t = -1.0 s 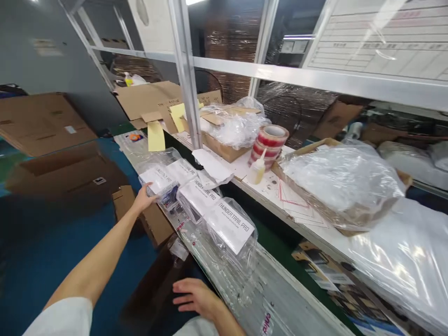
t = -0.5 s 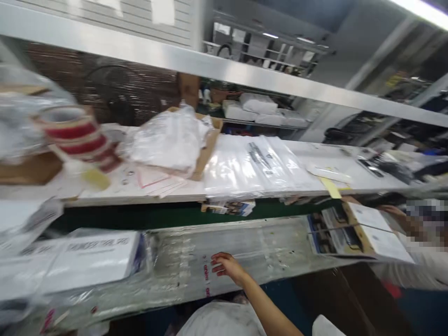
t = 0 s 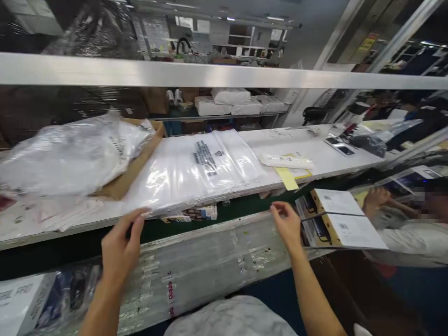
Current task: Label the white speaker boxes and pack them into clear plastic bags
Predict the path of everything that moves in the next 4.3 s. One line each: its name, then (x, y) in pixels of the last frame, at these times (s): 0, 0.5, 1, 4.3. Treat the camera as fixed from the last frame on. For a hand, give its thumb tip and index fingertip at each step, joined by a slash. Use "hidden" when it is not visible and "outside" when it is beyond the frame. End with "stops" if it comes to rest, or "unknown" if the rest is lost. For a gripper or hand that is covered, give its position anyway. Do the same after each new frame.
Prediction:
white speaker box: (333, 203) (332, 202) (321, 214) (134, 266)
white speaker box: (350, 231) (346, 229) (333, 257) (152, 303)
left hand: (138, 220)/(145, 215) (315, 222)/(295, 212) (302, 210)/(297, 208) (255, 234)/(254, 229)
right hand: (273, 207)/(274, 205) (372, 214)/(356, 218) (338, 230)/(333, 232) (301, 232)/(284, 226)

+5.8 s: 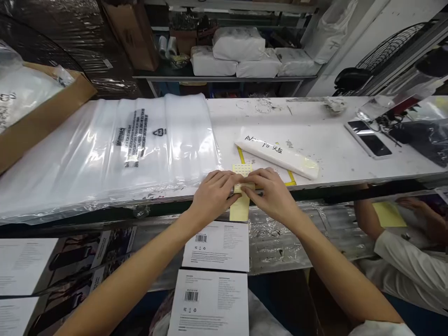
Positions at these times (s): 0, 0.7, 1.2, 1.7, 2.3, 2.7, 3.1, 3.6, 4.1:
yellow label sheet: (241, 193) (244, 198) (243, 197) (244, 200) (251, 190) (252, 179) stops
long white packet with handwriting: (277, 155) (277, 155) (277, 155) (277, 155) (277, 155) (271, 150) (263, 155) (264, 161) (264, 161)
left hand: (241, 191)/(243, 179) (235, 190)/(241, 182) (234, 190)/(239, 184) (233, 192)/(240, 182) (246, 198)/(242, 183) (248, 185)/(244, 171) (243, 187)/(246, 181) (196, 237)/(191, 214) (197, 239)/(193, 216)
right hand: (243, 188)/(240, 184) (244, 191)/(238, 192) (245, 191)/(242, 196) (241, 193)/(238, 192) (255, 199)/(263, 192) (270, 170)/(289, 134) (267, 178)/(289, 134) (210, 247)/(208, 241) (209, 249)/(207, 244)

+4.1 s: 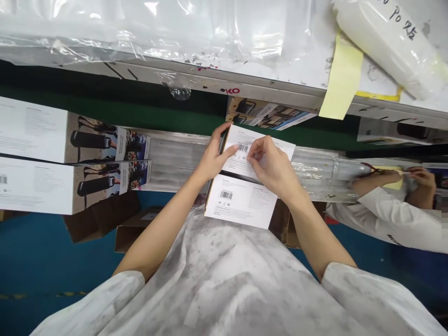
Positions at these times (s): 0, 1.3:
right hand: (252, 159)/(254, 153) (235, 205)/(233, 204)

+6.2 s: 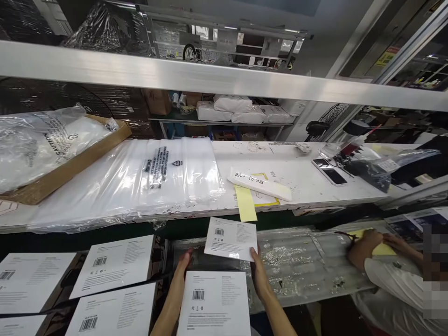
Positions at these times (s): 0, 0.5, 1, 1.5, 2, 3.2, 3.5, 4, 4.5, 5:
white speaker box: (231, 239) (214, 255) (222, 254) (222, 254) (222, 254) (222, 254) (222, 254) (222, 254) (222, 254) (217, 252)
yellow label sheet: (246, 203) (246, 203) (246, 203) (238, 214) (240, 217) (241, 218) (241, 218) (245, 216) (245, 210) (241, 213)
left hand: (192, 253)/(194, 249) (192, 255)/(190, 254) (242, 222)/(245, 209) (243, 209)/(245, 208) (241, 209)/(242, 204) (238, 208)/(241, 204) (237, 208)/(239, 199) (243, 208)/(242, 202) (240, 203)/(242, 197) (196, 260)/(193, 248)
right hand: (252, 247)/(249, 237) (243, 254)/(236, 245) (271, 195)/(274, 180) (251, 197)/(250, 197) (245, 206)/(243, 204) (247, 207)/(246, 208) (245, 207)/(243, 207) (258, 188)/(263, 171) (260, 197)/(265, 168) (216, 260)/(211, 251)

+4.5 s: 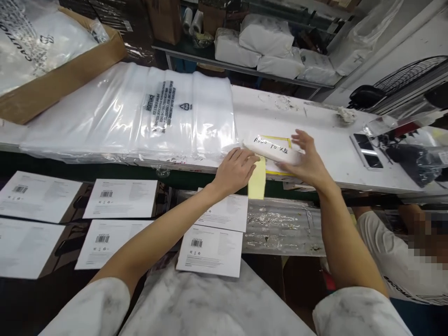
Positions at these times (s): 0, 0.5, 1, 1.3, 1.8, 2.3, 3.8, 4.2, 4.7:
clear plastic bag: hidden hidden hidden hidden hidden hidden (137, 123) (126, 117) (85, 146)
left hand: (255, 167)/(258, 161) (197, 212)/(195, 201) (198, 217)/(196, 201) (198, 217)/(196, 202) (189, 225)/(188, 211) (185, 233)/(187, 218) outside/(25, 120) (0, 117)/(17, 120) outside
right hand: (279, 165)/(297, 131) (217, 216)/(213, 207) (214, 212)/(211, 204) (213, 214)/(211, 206) (215, 244)/(215, 245) (204, 255)/(203, 255) (180, 265)/(179, 239) (105, 242)/(104, 236) (29, 124)/outside

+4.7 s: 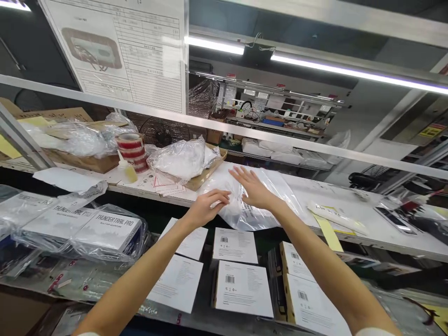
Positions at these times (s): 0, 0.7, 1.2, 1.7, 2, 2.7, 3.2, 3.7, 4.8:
white speaker box: (176, 283) (176, 283) (176, 283) (176, 283) (176, 283) (176, 283) (176, 283) (176, 283) (161, 291)
clear plastic bag: (249, 203) (240, 264) (207, 310) outside outside (155, 335) (146, 334) outside (155, 322)
left hand: (225, 203)/(229, 208) (218, 221)/(223, 214) (180, 275)/(184, 256) (3, 317)/outside outside/(113, 326) (124, 317)/(119, 329) (102, 297)/(90, 326) (103, 328)/(130, 297) (139, 270)/(137, 278)
right hand: (245, 193)/(227, 171) (236, 236)/(242, 240) (225, 272)/(235, 267) (220, 271)/(219, 274) (188, 305)/(200, 316) (159, 319)/(171, 330) (154, 278)/(157, 285) (170, 279)/(172, 296) (191, 302)/(188, 309)

